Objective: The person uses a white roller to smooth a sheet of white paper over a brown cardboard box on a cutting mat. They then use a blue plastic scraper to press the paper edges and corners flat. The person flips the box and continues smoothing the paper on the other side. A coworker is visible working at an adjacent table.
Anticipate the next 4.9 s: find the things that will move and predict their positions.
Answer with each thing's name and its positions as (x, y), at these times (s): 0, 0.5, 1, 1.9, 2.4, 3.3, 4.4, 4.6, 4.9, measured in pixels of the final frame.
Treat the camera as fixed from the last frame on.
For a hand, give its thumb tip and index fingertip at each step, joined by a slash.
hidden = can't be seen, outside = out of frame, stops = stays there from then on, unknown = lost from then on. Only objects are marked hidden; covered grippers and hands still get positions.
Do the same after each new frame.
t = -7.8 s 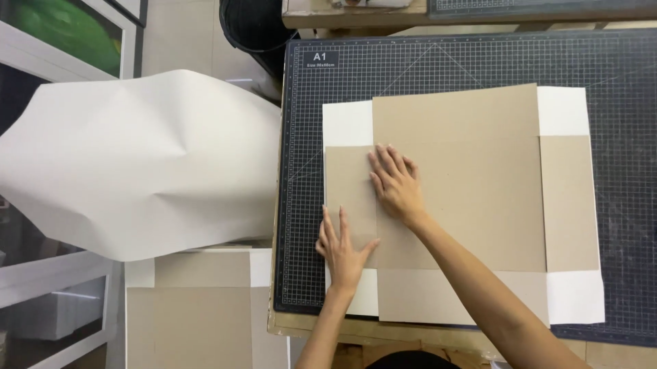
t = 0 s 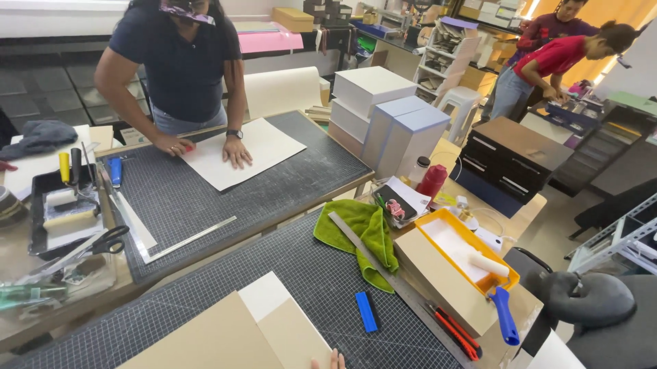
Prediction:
white paper sheet with cardboard panels: (241, 343) (241, 343) (241, 343) outside outside outside outside outside outside
blue plastic scraper: (366, 312) (366, 312) (366, 312) (366, 312) (366, 312) (361, 295) (237, 304) (256, 345) (258, 312)

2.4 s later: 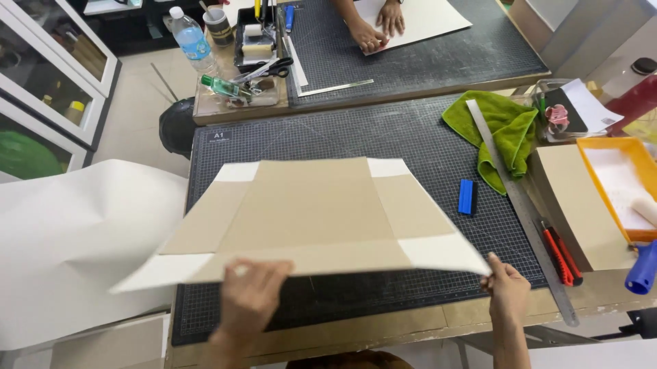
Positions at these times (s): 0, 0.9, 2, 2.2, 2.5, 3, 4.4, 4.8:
white paper sheet with cardboard panels: (311, 210) (299, 212) (295, 209) (295, 204) stops
blue plastic scraper: (467, 197) (464, 191) (351, 153) (357, 185) (365, 165) (374, 172) (384, 147) (398, 187)
left hand: (277, 267)/(291, 268) (347, 206)/(339, 189) stops
right hand: (490, 255)/(493, 277) (460, 197)/(477, 187) (351, 158)/(351, 145) (370, 194)/(356, 177) (368, 171)/(365, 157) (376, 177)/(372, 164) (384, 153)/(390, 137) (400, 196)/(405, 178)

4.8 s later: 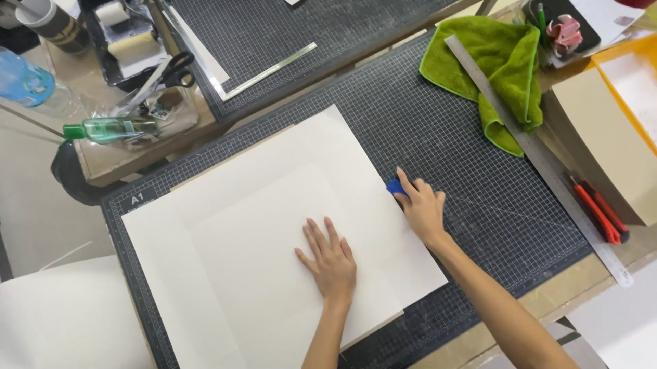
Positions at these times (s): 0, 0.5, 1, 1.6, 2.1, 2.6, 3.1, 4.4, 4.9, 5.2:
white paper sheet with cardboard panels: (275, 251) (277, 249) (274, 246) (273, 253) (271, 257) (271, 257) (270, 260) (261, 258) stops
blue plastic scraper: (395, 188) (402, 236) (347, 137) (320, 155) (429, 256) (404, 262) (424, 299) (361, 234) (371, 256) (350, 164)
left hand: (342, 240)/(326, 219) (343, 242)/(326, 220) (344, 245)/(325, 222) (342, 244)/(325, 221) (342, 243)/(327, 222) (343, 245)/(328, 222) (342, 243)/(326, 222) (342, 249)/(324, 227) (324, 261)/(306, 234) (322, 261)/(305, 236)
right hand: (399, 195)/(399, 171) (407, 240)/(396, 225) (353, 139)/(341, 131) (327, 154)/(315, 148) (434, 271)/(417, 261) (406, 276)/(393, 268) (442, 310)/(411, 307) (369, 235)/(356, 229) (393, 244)/(364, 247) (360, 166)/(345, 150)

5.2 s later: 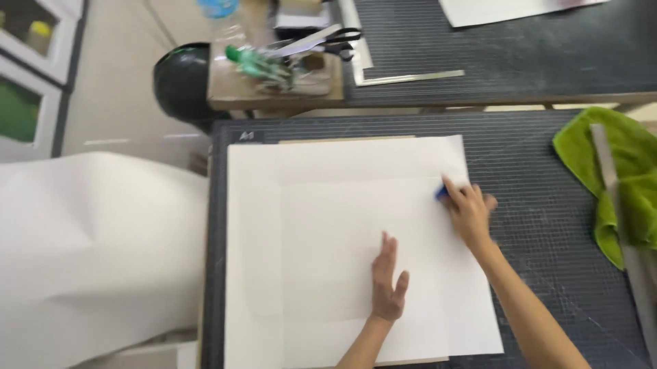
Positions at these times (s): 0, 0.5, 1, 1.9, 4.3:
white paper sheet with cardboard panels: (354, 246) (354, 251) (340, 256) (346, 256) hidden
blue plastic scraper: (442, 193) (343, 219) (281, 244) (241, 183) (253, 230)
left hand: (405, 272)/(394, 241) outside/(333, 335) outside/(334, 334) outside/(338, 336) unknown
right hand: (450, 198)/(445, 178) (359, 225)/(353, 208) (304, 243)/(277, 234) (251, 185)/(240, 167) (257, 227)/(250, 224)

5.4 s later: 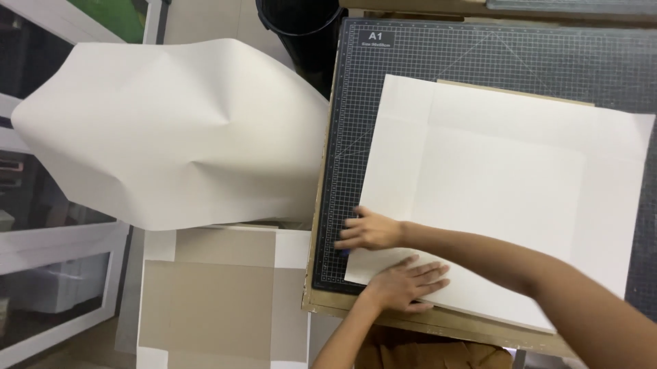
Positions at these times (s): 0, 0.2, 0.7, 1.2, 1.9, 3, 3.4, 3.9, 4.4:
white paper sheet with cardboard panels: (498, 200) (503, 206) (508, 206) (510, 206) (508, 206) (506, 198) stops
blue plastic scraper: (346, 249) (327, 237) (391, 193) (377, 106) (351, 204) (380, 111) (386, 112) (418, 120) (389, 179)
left hand: (430, 304)/(447, 280) (394, 264)/(395, 252) (391, 201)/(382, 176) (378, 115)/(371, 92) (354, 213)/(344, 191) (379, 118)/(385, 97) (383, 120)/(398, 103) (411, 125)/(428, 109) (383, 183)/(394, 171)
right hand: (348, 249)/(338, 246) (335, 238)/(324, 230) (427, 213)/(427, 194) (420, 215)/(419, 193) stops

